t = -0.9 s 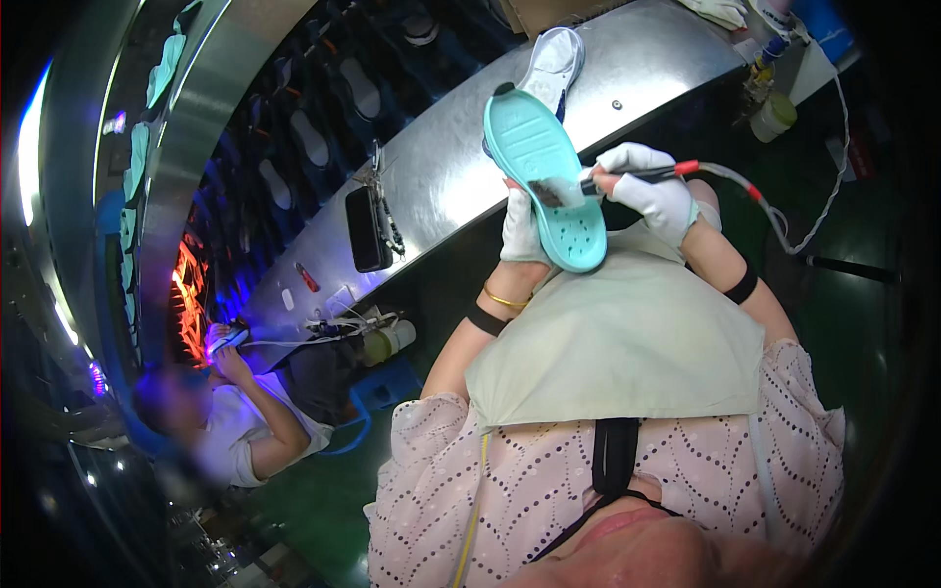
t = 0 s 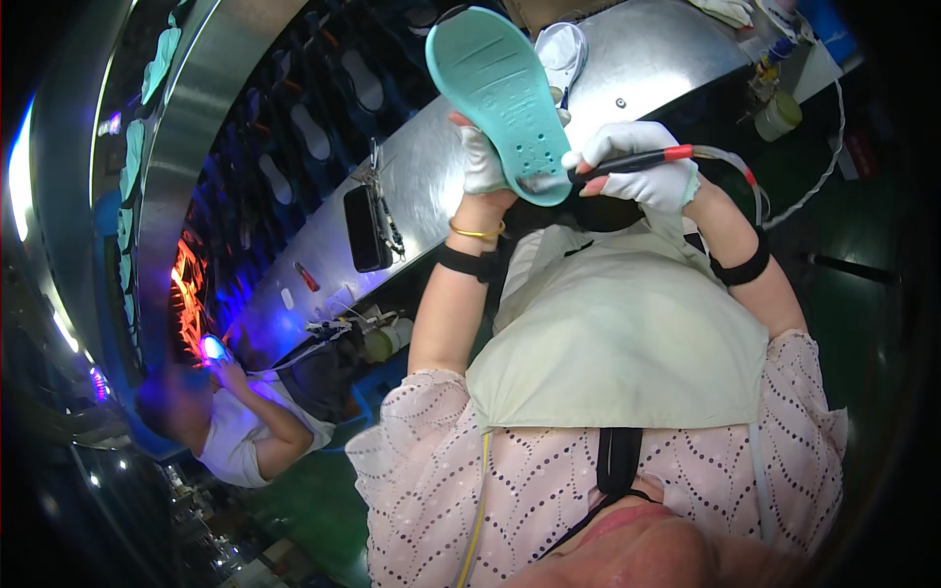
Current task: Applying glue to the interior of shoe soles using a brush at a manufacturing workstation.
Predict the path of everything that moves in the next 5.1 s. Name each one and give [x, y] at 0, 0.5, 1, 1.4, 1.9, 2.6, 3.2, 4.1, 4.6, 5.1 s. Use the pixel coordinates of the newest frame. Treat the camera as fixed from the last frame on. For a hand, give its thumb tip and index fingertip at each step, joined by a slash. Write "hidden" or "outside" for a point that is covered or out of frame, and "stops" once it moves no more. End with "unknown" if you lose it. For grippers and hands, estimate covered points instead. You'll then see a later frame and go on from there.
turquoise shoe sole: [503, 106] [539, 114] [486, 65] [559, 145] [541, 139] [519, 117] [518, 66] [529, 57] [566, 74] [573, 105]
glue brush with black and red handle and feed tube: [606, 168] [605, 161] [633, 92] [625, 74] [593, 149] [617, 145] [592, 160] [615, 143] [623, 134] [617, 133]
left hand: [436, 118]/[531, 81] [502, 83]/[546, 89] [403, 86]/[456, 47] [522, 131]/[565, 112] [494, 121]/[537, 102] [464, 115]/[525, 88] [462, 96]/[534, 67] [463, 68]/[537, 51] [494, 63]/[565, 63] [522, 73]/[558, 84]
right hand: [594, 182]/[590, 160] [593, 186]/[592, 175] [622, 110]/[619, 94] [597, 79]/[597, 63] [580, 151]/[574, 134] [601, 154]/[595, 143] [572, 161]/[573, 154] [599, 138]/[597, 135] [609, 145]/[606, 121] [612, 161]/[605, 138]

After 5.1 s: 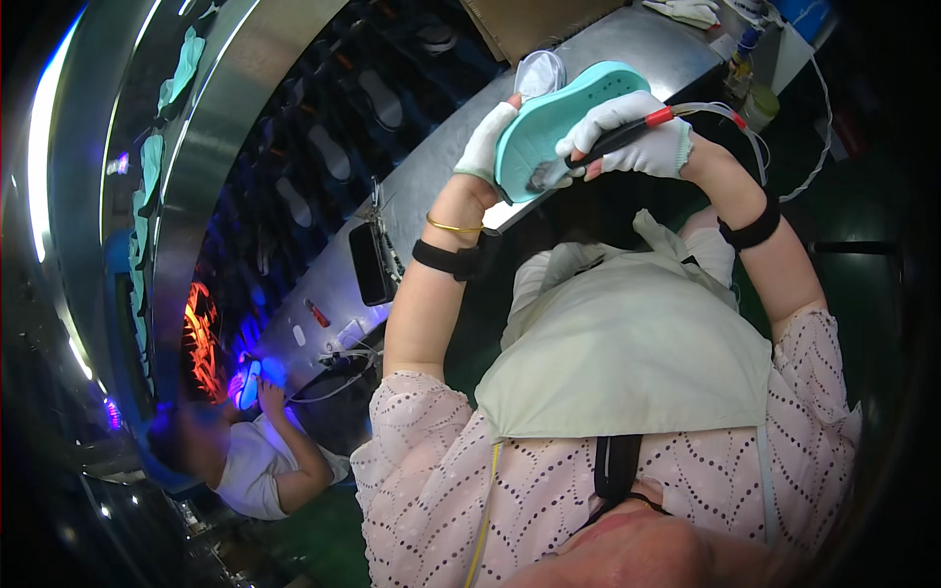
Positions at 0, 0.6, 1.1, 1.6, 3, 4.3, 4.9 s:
turquoise shoe sole: [559, 125] [524, 105] [549, 106] [513, 105] [474, 119] outside outside
glue brush with black and red handle and feed tube: [600, 146] [600, 127] [616, 61] [589, 98] [602, 98] [682, 25] [683, 62]
left hand: [507, 99]/[544, 107] [473, 121]/[536, 98] [490, 127]/[552, 99] [461, 124]/[528, 100] [436, 133]/[472, 112] outside outside
right hand: [598, 173]/[588, 152] [584, 123]/[584, 130] [581, 58]/[584, 60] [578, 99]/[576, 83] [593, 84]/[583, 89] [720, 28]/[683, 7] [724, 58]/[695, 46]

